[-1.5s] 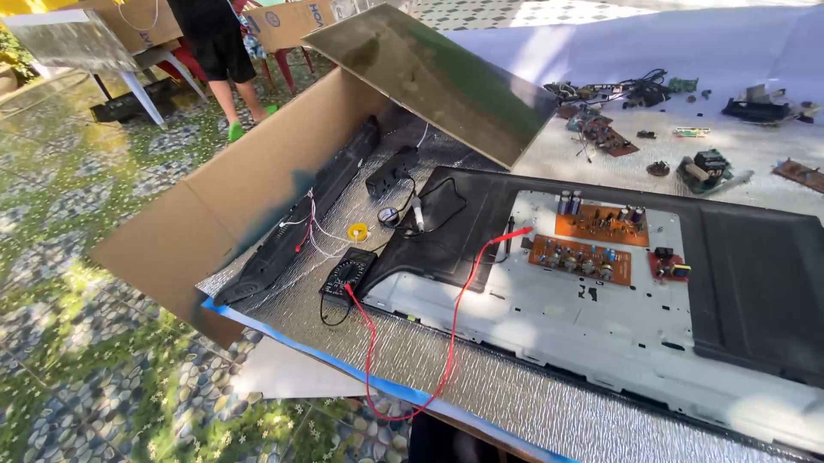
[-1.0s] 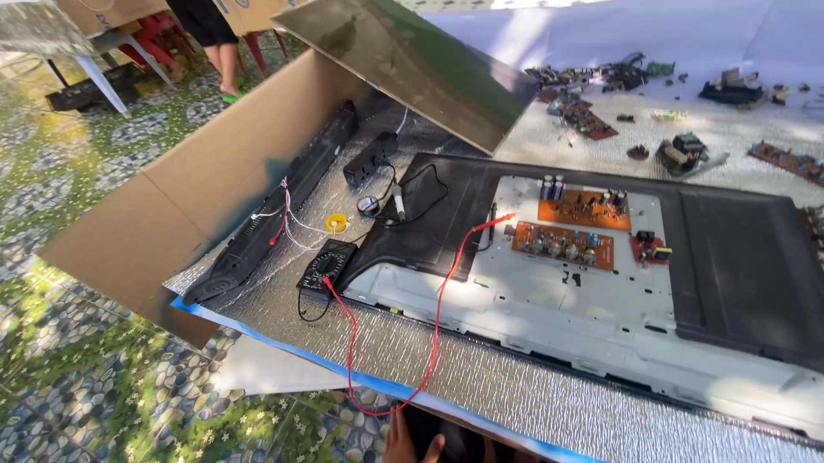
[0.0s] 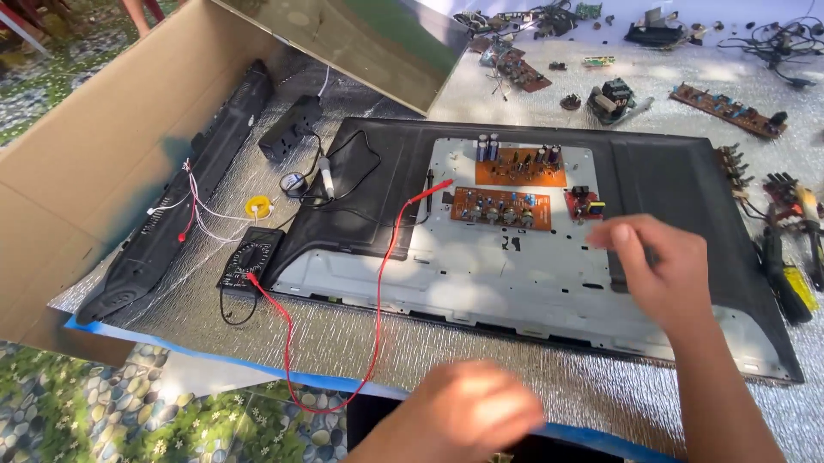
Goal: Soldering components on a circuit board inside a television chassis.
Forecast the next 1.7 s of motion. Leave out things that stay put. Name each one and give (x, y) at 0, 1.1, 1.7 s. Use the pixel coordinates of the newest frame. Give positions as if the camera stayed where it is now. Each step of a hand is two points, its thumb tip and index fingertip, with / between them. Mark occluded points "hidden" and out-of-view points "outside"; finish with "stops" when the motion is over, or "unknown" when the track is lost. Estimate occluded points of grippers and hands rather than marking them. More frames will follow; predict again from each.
red and black multimeter probes: (430, 192) (191, 168) (232, 223)
left hand: (526, 407)/(528, 407) (186, 194)/(184, 192) (338, 165)/(312, 181)
right hand: (618, 232)/(593, 243) (619, 221)/(605, 233) (622, 223)/(610, 224)

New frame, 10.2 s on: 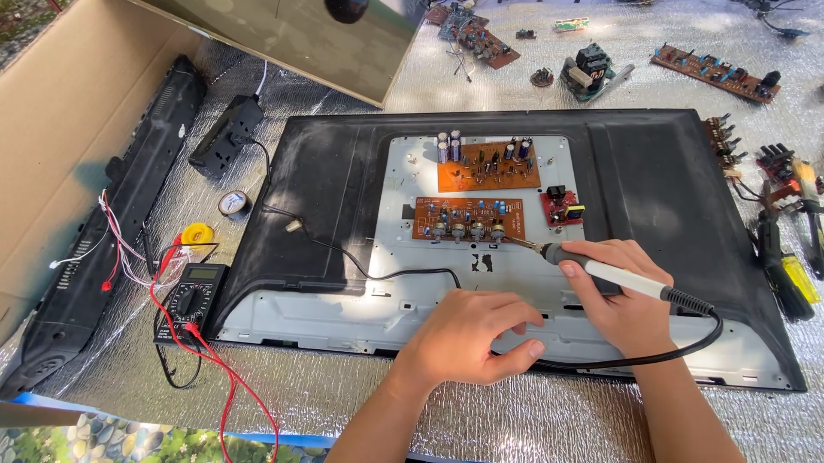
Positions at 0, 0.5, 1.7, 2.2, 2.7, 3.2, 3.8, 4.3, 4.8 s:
white and grey soldering iron: (596, 268) (596, 267) (622, 275) (601, 285) (599, 287) (595, 286) (594, 287) (594, 284) (616, 269)
left hand: (538, 341)/(535, 331) (529, 329)/(528, 321) (416, 248)/(408, 196) (429, 156)/(418, 126) (437, 177)/(447, 131) (440, 169)/(433, 130) (425, 160)/(439, 137) (428, 150)/(434, 148) (440, 149)/(445, 142)
right hand: (565, 263)/(567, 250) (565, 261)/(566, 250) (592, 260)/(590, 246) (568, 277)/(572, 255) (564, 282)/(571, 254) (559, 279)/(567, 254) (560, 280)/(561, 256) (561, 276)/(563, 253) (586, 255)/(586, 240)

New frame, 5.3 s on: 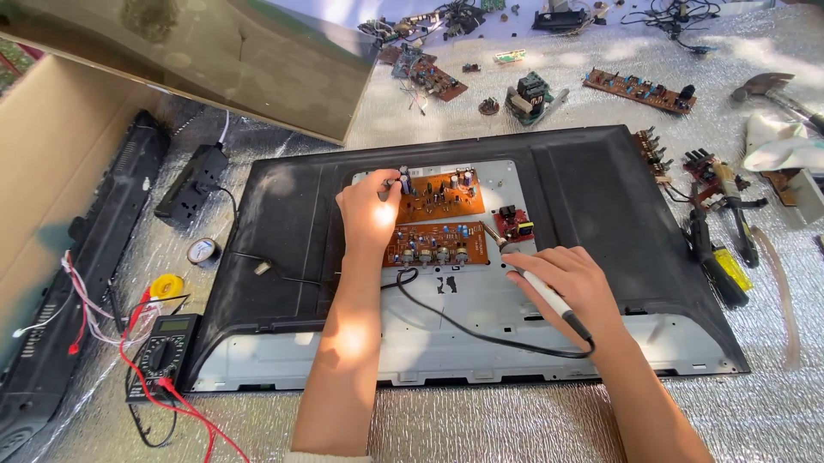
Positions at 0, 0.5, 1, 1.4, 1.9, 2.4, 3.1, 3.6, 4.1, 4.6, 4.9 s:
white and grey soldering iron: (534, 280) (520, 284) (518, 291) (518, 291) (518, 291) (518, 291) (510, 283) (532, 290) (568, 302) (569, 304) (573, 296)
left hand: (398, 182)/(399, 174) (347, 186)/(342, 176) (333, 221)/(339, 181) (385, 204)/(399, 165) outside unknown
right hand: (514, 274)/(506, 263) (523, 284)/(492, 266) outside (387, 456)/(350, 411) (465, 189)/(482, 167) (486, 209)/(482, 198) (508, 292)/(494, 262) (551, 287)/(518, 285) (552, 294)/(551, 288) (556, 299)/(551, 281) (563, 287)/(556, 274)

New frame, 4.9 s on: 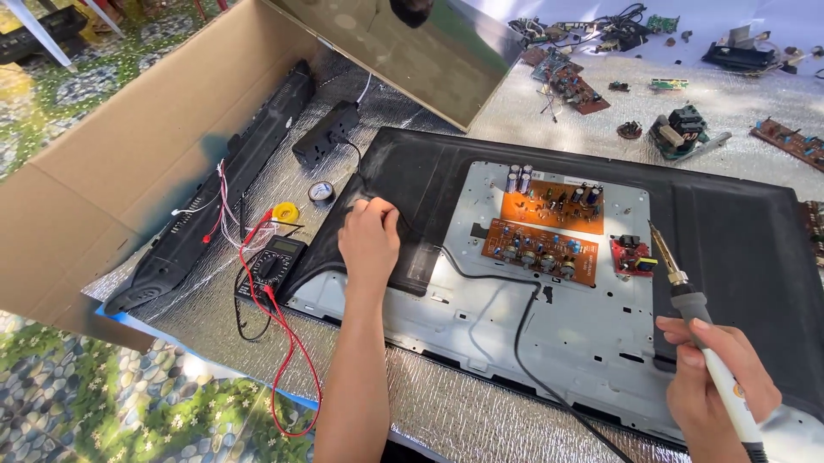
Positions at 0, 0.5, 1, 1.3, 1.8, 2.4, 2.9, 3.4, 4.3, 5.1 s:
small beige lump: (385, 212) (392, 208) (407, 206) (442, 200) (458, 216) (473, 217) (473, 216) (442, 203) (446, 206) (481, 219)
left hand: (390, 214)/(391, 218) (383, 202)/(386, 216) (394, 193)/(407, 209) (441, 206)/(448, 201) (468, 223)/(470, 205) (469, 225)/(478, 217) (472, 225)/(480, 209) (444, 211)/(434, 190) (447, 212)/(444, 188) (476, 224)/(472, 205)

